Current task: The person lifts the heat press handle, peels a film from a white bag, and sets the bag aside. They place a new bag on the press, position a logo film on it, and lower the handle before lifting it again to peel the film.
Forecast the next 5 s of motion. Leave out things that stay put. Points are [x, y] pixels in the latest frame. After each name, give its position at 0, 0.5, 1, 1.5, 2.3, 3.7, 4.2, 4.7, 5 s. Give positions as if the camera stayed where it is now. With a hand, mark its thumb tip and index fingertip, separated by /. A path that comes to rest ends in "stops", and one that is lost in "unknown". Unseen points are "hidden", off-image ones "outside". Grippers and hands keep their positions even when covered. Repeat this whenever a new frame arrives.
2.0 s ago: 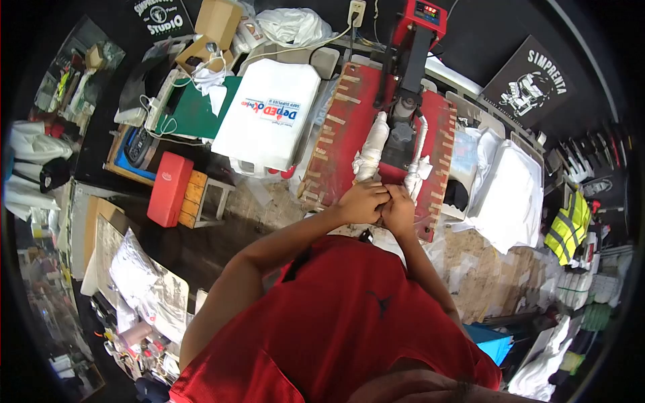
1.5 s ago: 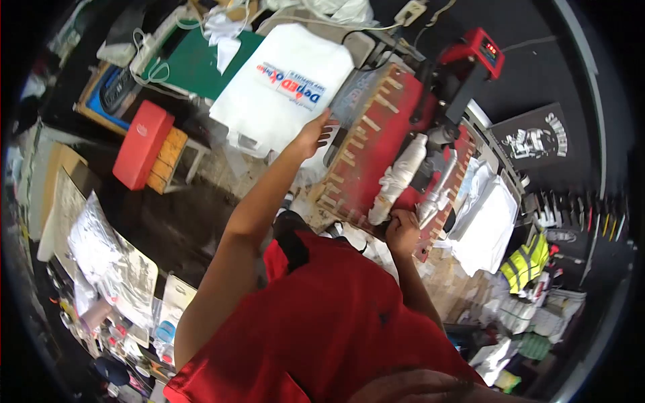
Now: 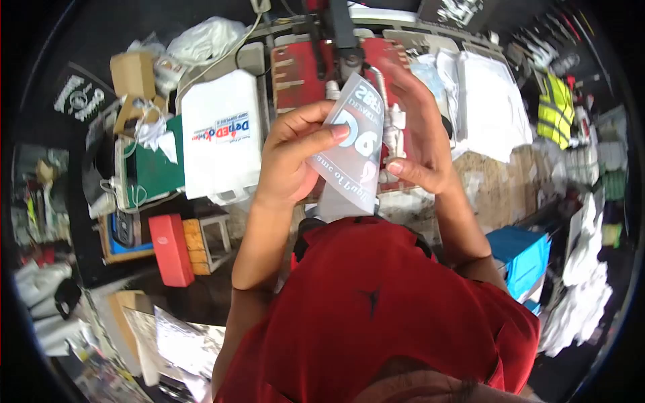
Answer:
red heat press top with wrapped handle: [361, 106] [361, 106] [361, 106] [361, 106] [370, 126] [390, 127] [358, 143] [344, 115] [321, 123]
translucent logo film: [353, 141] [472, 127] [433, 93] [414, 82] [428, 82] [428, 82] [428, 82] hidden hidden
left hand: [340, 128]/[354, 109] [398, 103]/[394, 94] [393, 96]/[386, 79] [387, 93]/[383, 79] [380, 90]/[368, 81] [383, 92]/[372, 79] [369, 93]/[355, 77] [370, 96]/[346, 80] [371, 98]/[344, 83]
right hand: [389, 163]/[397, 71] [486, 119]/[483, 113] [445, 94]/[447, 94] [421, 85]/[420, 88] [365, 172]/[369, 172] [359, 170]/[364, 167] [354, 168]/[366, 168] [352, 165]/[363, 167] [352, 168]/[361, 168]

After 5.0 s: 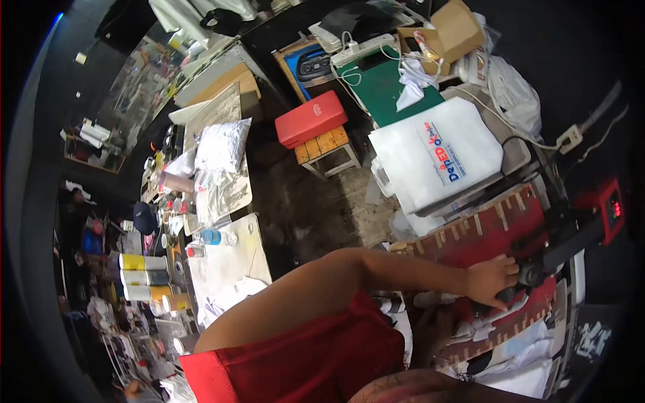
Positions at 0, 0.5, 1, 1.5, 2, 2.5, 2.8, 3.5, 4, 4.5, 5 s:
red heat press top with wrapped handle: [474, 297] [471, 298] [471, 298] [471, 298] [471, 298] [471, 298] [471, 298] [471, 298] [471, 298] [473, 312] [463, 321]
right hand: [433, 306]/[434, 313] [478, 302]/[479, 302] unknown

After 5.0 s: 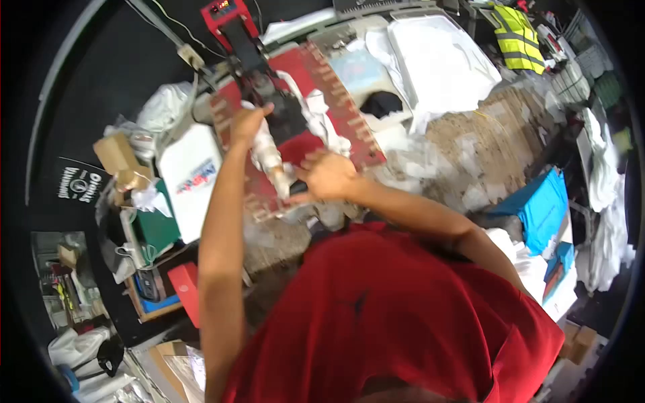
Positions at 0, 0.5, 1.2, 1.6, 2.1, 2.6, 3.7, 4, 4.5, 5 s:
red heat press top with wrapped handle: [294, 141] [279, 124] [267, 120] [269, 101] stops
black cloth: [382, 104] [382, 104] [385, 102] [403, 108] [365, 182] [324, 158] [248, 153] [271, 149] [301, 137] [309, 126]
left hand: [269, 92]/[257, 107] [253, 110]/[246, 95] [236, 84]/[232, 80] [273, 136]/[281, 148] [362, 187]/[360, 154] [321, 173]/[305, 159] [313, 198]/[293, 175] [304, 193]/[284, 171] stops
right hand: [294, 196]/[305, 165] [366, 73]/[372, 74] [382, 106]/[378, 99] [418, 117]/[419, 109] [373, 173]/[361, 175] [321, 155]/[317, 141] [239, 147]/[228, 131] [270, 154]/[264, 138] [298, 146]/[289, 132] [263, 137]/[257, 128]

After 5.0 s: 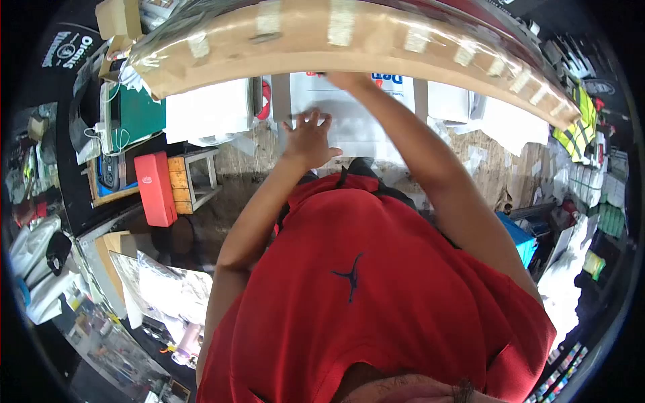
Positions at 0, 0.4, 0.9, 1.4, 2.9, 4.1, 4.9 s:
black cloth: [382, 77] [391, 72] [391, 55] [393, 53] [316, 69] [432, 191] [443, 99]
left hand: [339, 151]/[327, 114] [343, 149]/[328, 115] [343, 150]/[327, 115] [340, 152]/[326, 116] [310, 108]/[307, 88] [406, 93]/[398, 63] [411, 101]/[397, 69]
right hand: [323, 60]/[320, 45] [391, 78]/[390, 62] [396, 60]/[395, 45] [392, 59]/[390, 45] [311, 90]/[311, 64] [434, 186]/[435, 181] [605, 117]/[607, 114]

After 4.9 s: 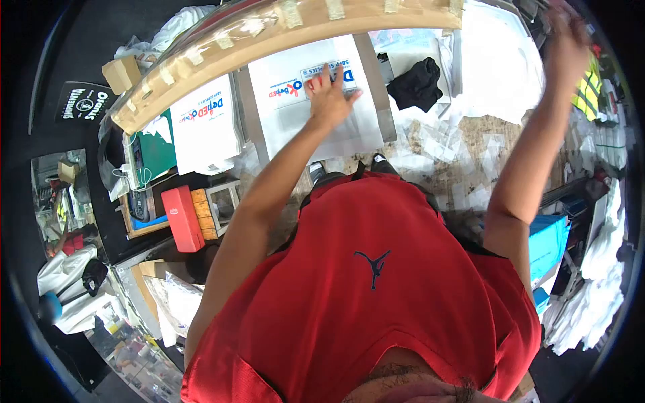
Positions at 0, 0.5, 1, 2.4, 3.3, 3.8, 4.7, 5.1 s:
red heat press top with wrapped handle: [277, 22] hidden hidden [307, 83] [309, 83] [311, 83] [312, 88] [312, 89]

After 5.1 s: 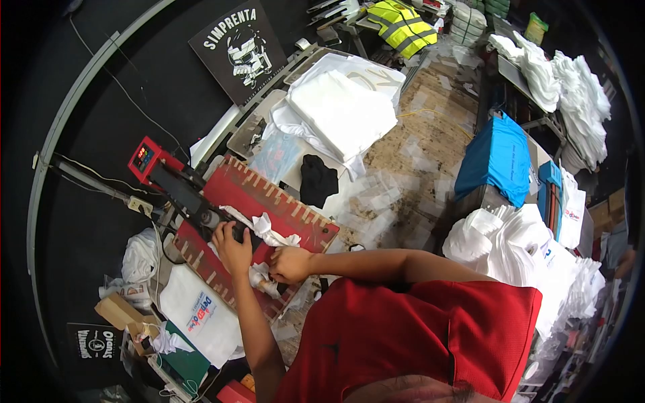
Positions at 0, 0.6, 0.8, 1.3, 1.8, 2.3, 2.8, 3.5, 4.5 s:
red heat press top with wrapped handle: [255, 248] [252, 247] [252, 248] [248, 261] [230, 265] stops
white bag with printed logo: hidden hidden hidden hidden hidden [258, 326] [258, 326] [236, 348] [190, 358]
left hand: [245, 229]/[233, 222] [218, 228]/[202, 240] [219, 231]/[218, 237] [210, 232]/[214, 237] [275, 341]/[283, 331] [276, 314]/[284, 312] [266, 326]/[268, 323] [251, 331]/[252, 330] [223, 360]/[225, 362]
right hand: [277, 276]/[280, 271] [273, 286]/[278, 271] [284, 293]/[281, 273] [273, 308]/[277, 278] [334, 145]/[331, 153] [321, 244]/[325, 250] [320, 258]/[326, 260] [299, 293]/[304, 291] [231, 326]/[236, 323]

